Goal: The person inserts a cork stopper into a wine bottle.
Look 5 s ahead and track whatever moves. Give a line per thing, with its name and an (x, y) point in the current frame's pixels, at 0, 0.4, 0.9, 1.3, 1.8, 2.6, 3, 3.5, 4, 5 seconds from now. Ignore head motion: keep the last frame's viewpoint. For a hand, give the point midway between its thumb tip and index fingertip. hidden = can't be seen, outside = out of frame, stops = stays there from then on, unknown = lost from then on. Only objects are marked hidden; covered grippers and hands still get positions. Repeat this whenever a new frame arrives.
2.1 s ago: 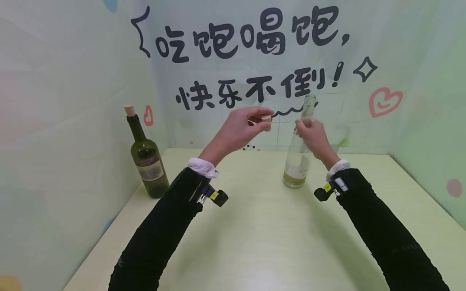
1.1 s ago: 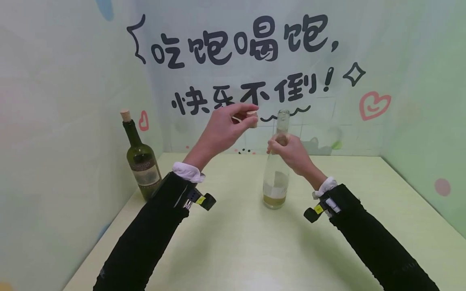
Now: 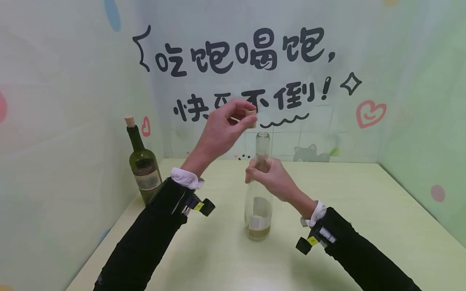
clear glass wine bottle: (259, 193) (255, 200) (255, 203) (255, 204) (255, 204) (255, 206) stops
cork stopper: (251, 117) (254, 120) (259, 129) (258, 133) (258, 137) (257, 140) (257, 140) (257, 140) stops
left hand: (251, 116) (254, 119) (259, 127) (258, 131) (258, 137) (258, 141) (258, 141) (258, 140) (257, 140) (254, 145)
right hand: (243, 171) (239, 178) (237, 181) (238, 181) (238, 182) (238, 183) (239, 183) (238, 184) (238, 183) (237, 171)

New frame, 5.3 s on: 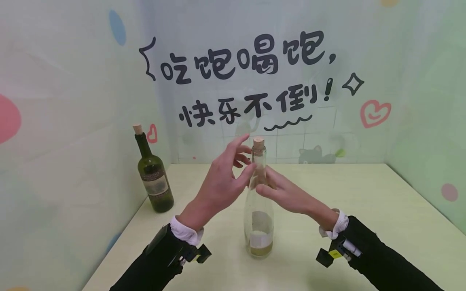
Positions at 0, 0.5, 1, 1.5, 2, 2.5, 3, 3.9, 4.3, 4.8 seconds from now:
clear glass wine bottle: (258, 209) (260, 207) (260, 207) (259, 206) (251, 205) (233, 203) (218, 202) (186, 199) (174, 198) (156, 196)
cork stopper: (258, 145) (258, 145) (258, 145) (258, 143) (248, 142) (226, 141) (207, 140) (170, 139) (155, 138) (133, 139)
left hand: (249, 151) (253, 177) (259, 191) (258, 198) (250, 197) (233, 194) (218, 193) (187, 189) (174, 188) (157, 186)
right hand: (248, 173) (271, 184) (289, 188) (311, 197) (333, 198) (352, 196) (363, 194) (369, 196) (371, 196) (374, 196)

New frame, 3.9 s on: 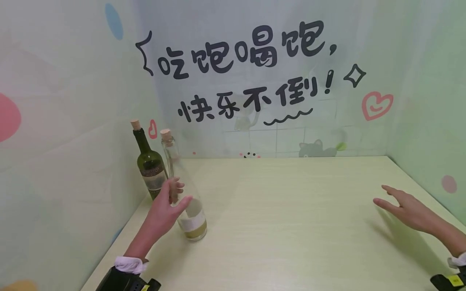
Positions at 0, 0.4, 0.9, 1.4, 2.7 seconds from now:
clear glass wine bottle: (183, 195) (172, 194) (154, 193) (143, 193) (134, 195)
cork stopper: (166, 135) (151, 135) (129, 135) (116, 136) (105, 138)
left hand: (185, 185) (172, 185) (154, 183) (144, 183) (132, 182)
right hand: (370, 191) (372, 191) (375, 192) (376, 192) (381, 192)

